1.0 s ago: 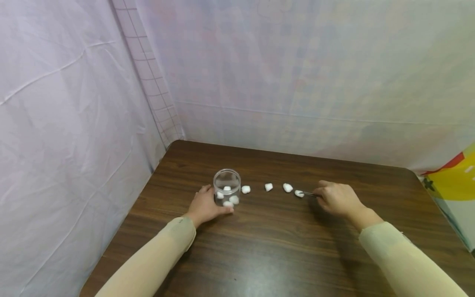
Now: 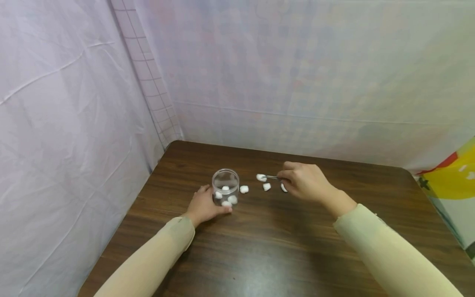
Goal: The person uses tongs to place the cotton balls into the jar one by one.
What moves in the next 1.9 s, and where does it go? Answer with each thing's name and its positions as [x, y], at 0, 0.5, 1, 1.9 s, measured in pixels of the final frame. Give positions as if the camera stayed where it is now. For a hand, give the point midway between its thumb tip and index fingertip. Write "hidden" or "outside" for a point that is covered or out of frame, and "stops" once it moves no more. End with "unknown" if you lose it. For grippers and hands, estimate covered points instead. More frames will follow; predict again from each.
metal tweezers: [272, 177] [246, 173] [240, 178] [267, 175]
white cotton ball: [261, 177] [235, 174] [229, 180] hidden
right hand: [285, 179] [260, 173] [255, 178] [280, 178]

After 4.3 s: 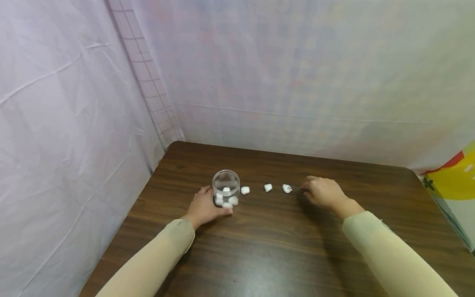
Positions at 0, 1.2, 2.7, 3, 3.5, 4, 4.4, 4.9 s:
metal tweezers: [296, 188] [296, 189] [292, 190] [288, 191] [273, 184] [258, 174] [246, 174] [243, 178]
white cotton ball: [286, 189] [287, 189] [282, 191] [277, 191] [263, 184] [247, 175] [235, 176] [231, 182]
right hand: [308, 190] [307, 192] [306, 193] [301, 191] [288, 185] [274, 176] [261, 174] [256, 178]

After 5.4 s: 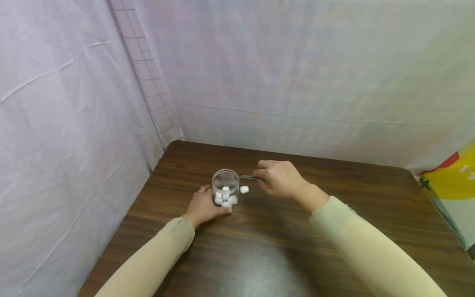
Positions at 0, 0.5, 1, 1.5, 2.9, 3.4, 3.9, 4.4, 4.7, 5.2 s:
metal tweezers: [247, 177] [270, 183] [280, 187] [282, 188] [280, 183] [276, 186] [276, 185] [279, 184] [280, 184] [269, 180]
white cotton ball: [267, 187] [267, 187] [267, 187] [267, 187] [267, 187] [267, 187] [267, 187] [270, 185] [270, 185] [259, 181]
right hand: [263, 177] [283, 184] [292, 189] [295, 190] [292, 186] [288, 187] [288, 187] [292, 186] [294, 185] [283, 181]

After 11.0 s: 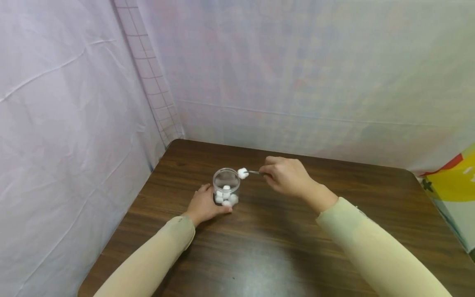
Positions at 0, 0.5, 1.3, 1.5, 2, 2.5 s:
metal tweezers: [254, 172] [240, 176] [250, 175] [264, 185] [272, 207] [272, 209]
white cotton ball: [243, 173] [229, 179] hidden hidden hidden hidden
right hand: [269, 174] [255, 177] [264, 177] [276, 188] [284, 210] [283, 211]

